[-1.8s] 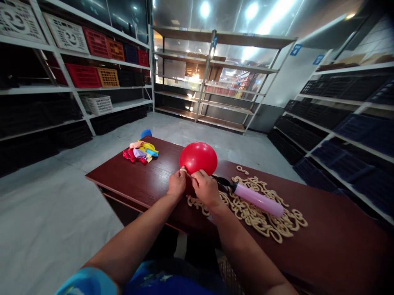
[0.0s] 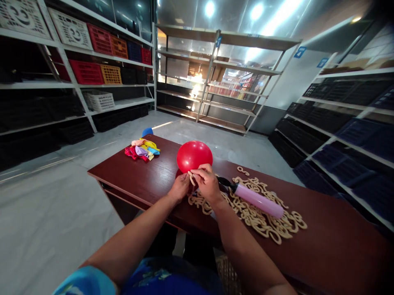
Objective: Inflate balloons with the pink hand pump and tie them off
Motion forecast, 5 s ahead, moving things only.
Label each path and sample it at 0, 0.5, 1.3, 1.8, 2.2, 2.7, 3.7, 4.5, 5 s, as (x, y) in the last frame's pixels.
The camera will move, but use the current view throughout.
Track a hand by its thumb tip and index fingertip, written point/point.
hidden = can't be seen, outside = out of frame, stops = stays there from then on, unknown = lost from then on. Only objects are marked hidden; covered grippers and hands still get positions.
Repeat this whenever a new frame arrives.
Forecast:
plain red balloon: (195, 157) (193, 156) (188, 163) (204, 142) (212, 142) hidden hidden hidden hidden
lilac balloon: (140, 152) (140, 152) (140, 152) (140, 152) (160, 158) (192, 167) (204, 166) (183, 163) (181, 163)
red Hello Kitty balloon: hidden hidden hidden hidden hidden (190, 179) (177, 174) stops
pink hand pump: (253, 198) (253, 198) (253, 198) (253, 198) (253, 198) (253, 198) (253, 198) (227, 190) (219, 190)
beige tie cord: (191, 177) (189, 176) (201, 182) (212, 155) hidden hidden hidden hidden hidden
left hand: (193, 172)/(195, 179) (192, 171)/(191, 180) (202, 186)/(197, 191) (166, 161)/(167, 159) (141, 151)/(142, 151) (186, 162)/(190, 162) (200, 178)/(200, 168) (183, 160)/(185, 158) (181, 159)/(183, 156)
right hand: (196, 174)/(191, 171) (195, 176)/(193, 176) (208, 171)/(207, 172) (220, 161)/(220, 163) (206, 166)/(207, 166) (202, 166)/(196, 166) (205, 166)/(205, 162) (238, 204)/(238, 189) (230, 203)/(230, 188)

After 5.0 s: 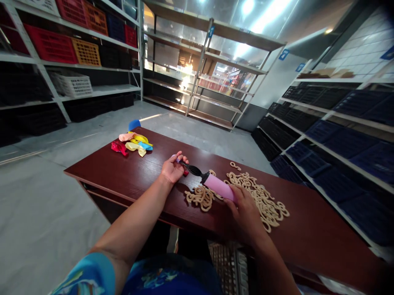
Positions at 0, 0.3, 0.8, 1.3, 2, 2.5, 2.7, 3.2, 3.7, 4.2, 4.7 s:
lilac balloon: (179, 160) (171, 158) (167, 157) (156, 155) (170, 148) (164, 132) (162, 126) (148, 114) (163, 123) (173, 131) (169, 122)
pink hand pump: (217, 186) (215, 186) (205, 182) (200, 174) (205, 172) (209, 168) stops
left hand: (178, 155)/(180, 152) (180, 154)/(180, 153) (171, 150)/(177, 157) (170, 148)/(177, 153) (173, 136)/(176, 146) unknown
right hand: (228, 199)/(228, 184) (225, 198)/(225, 184) (211, 194)/(214, 183) (203, 186)/(207, 177) (207, 182)/(210, 173) (209, 180)/(215, 172) stops

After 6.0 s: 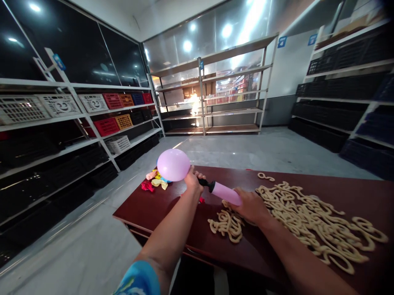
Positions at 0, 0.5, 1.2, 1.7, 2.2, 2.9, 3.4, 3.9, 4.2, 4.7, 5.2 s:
lilac balloon: (174, 165) (170, 164) (170, 173) (187, 175) (208, 177) (185, 184) (191, 192) (171, 205) stops
red Hello Kitty balloon: (202, 200) (202, 200) (202, 200) (202, 200) (202, 200) (202, 200) (202, 200) (173, 206) (174, 199) (188, 200) (174, 187)
pink hand pump: (225, 193) (225, 192) (226, 195) (301, 222) (291, 223) (291, 223) (291, 223) (291, 223) (291, 223) (305, 226) (269, 204)
right hand: (230, 201)/(234, 194) (232, 200)/(236, 193) (227, 204)/(231, 186) (258, 205)/(256, 195) (204, 190)/(211, 177) (209, 203)/(211, 198) (212, 211)/(215, 208) (202, 200)/(201, 198) (199, 185)/(198, 185) (238, 201)/(235, 191) (271, 218)/(271, 207)

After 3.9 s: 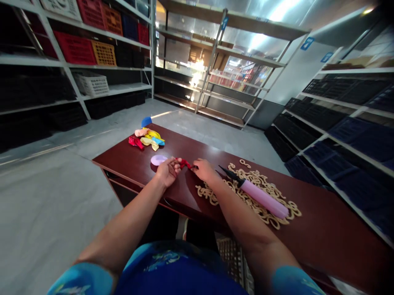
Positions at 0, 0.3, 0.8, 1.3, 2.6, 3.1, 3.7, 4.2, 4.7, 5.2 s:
red Hello Kitty balloon: (184, 164) (186, 159) (199, 163) (182, 149) (179, 151) (180, 120) (193, 122) (189, 123) (168, 115) (167, 102)
pink hand pump: (259, 196) (259, 196) (269, 200) (244, 182) (212, 168) (222, 164) (218, 164) (215, 165) (215, 166) (219, 165)
left hand: (175, 157)/(176, 158) (176, 158)/(184, 166) (199, 154)/(201, 153) (189, 145)/(192, 143) (187, 142)/(190, 145) (189, 115)/(192, 124) (203, 128)/(204, 138) (201, 131)/(200, 140) (185, 119)/(185, 127) (181, 114)/(181, 120)
right hand: (193, 168)/(192, 166) (196, 154)/(194, 154) (230, 175)/(229, 166) (247, 191)/(249, 184) (214, 176)/(220, 167) (227, 172)/(232, 167) (223, 172)/(227, 167) (220, 173)/(225, 169) (221, 173)/(225, 169) (225, 172)/(228, 168)

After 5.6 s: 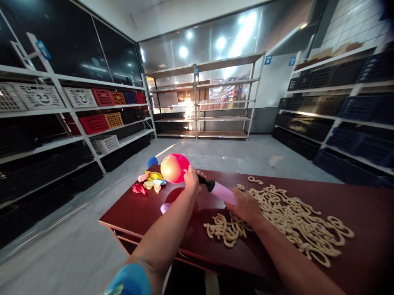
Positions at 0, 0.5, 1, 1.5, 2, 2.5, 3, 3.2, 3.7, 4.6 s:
red Hello Kitty balloon: (175, 168) (171, 166) (160, 162) (150, 156) (155, 152) (170, 162) (173, 171) (159, 153) (172, 167) (163, 181)
pink hand pump: (222, 193) (222, 193) (224, 193) (225, 191) (227, 191) (224, 192) (224, 194) (226, 192) (223, 193) (232, 203)
left hand: (191, 164)/(194, 171) (193, 166)/(196, 173) (182, 158)/(184, 166) (174, 156)/(178, 162) (177, 154)/(181, 161) (189, 161)/(193, 168) (193, 166)/(197, 175) (181, 155)/(184, 163) (190, 164)/(194, 172) (183, 171)/(195, 178)
right hand: (229, 201)/(231, 195) (227, 201)/(230, 196) (228, 200)/(231, 194) (232, 199)/(233, 193) (231, 198)/(234, 191) (230, 200)/(232, 193) (227, 203)/(230, 196) (231, 199)/(233, 192) (228, 201)/(230, 193) (215, 203)/(212, 185)

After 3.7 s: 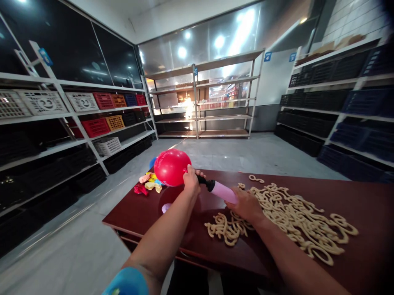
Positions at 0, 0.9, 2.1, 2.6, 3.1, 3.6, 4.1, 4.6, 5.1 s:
red Hello Kitty balloon: (172, 167) (163, 182) (224, 163) (206, 181) (179, 161) (200, 176) (205, 179) (193, 179) (182, 165)
pink hand pump: (223, 192) (230, 202) (259, 242) stops
beige tie cord: hidden hidden hidden (224, 220) (205, 199) (209, 202) (206, 193) (190, 202) (196, 197)
left hand: (190, 164)/(194, 172) (183, 171)/(195, 178) (208, 199)/(208, 211) (196, 199)/(196, 202) (200, 188)/(204, 192) (204, 196)/(206, 204) (198, 196)/(199, 203) (196, 199)/(192, 201) (196, 196)/(193, 198)
right hand: (229, 200)/(231, 192) (215, 202)/(212, 184) (213, 194)/(206, 197) (222, 219)/(227, 223) (212, 201)/(213, 201) (209, 202)/(212, 200) (215, 183)/(217, 192) (202, 193)/(203, 200) (195, 213)/(192, 208)

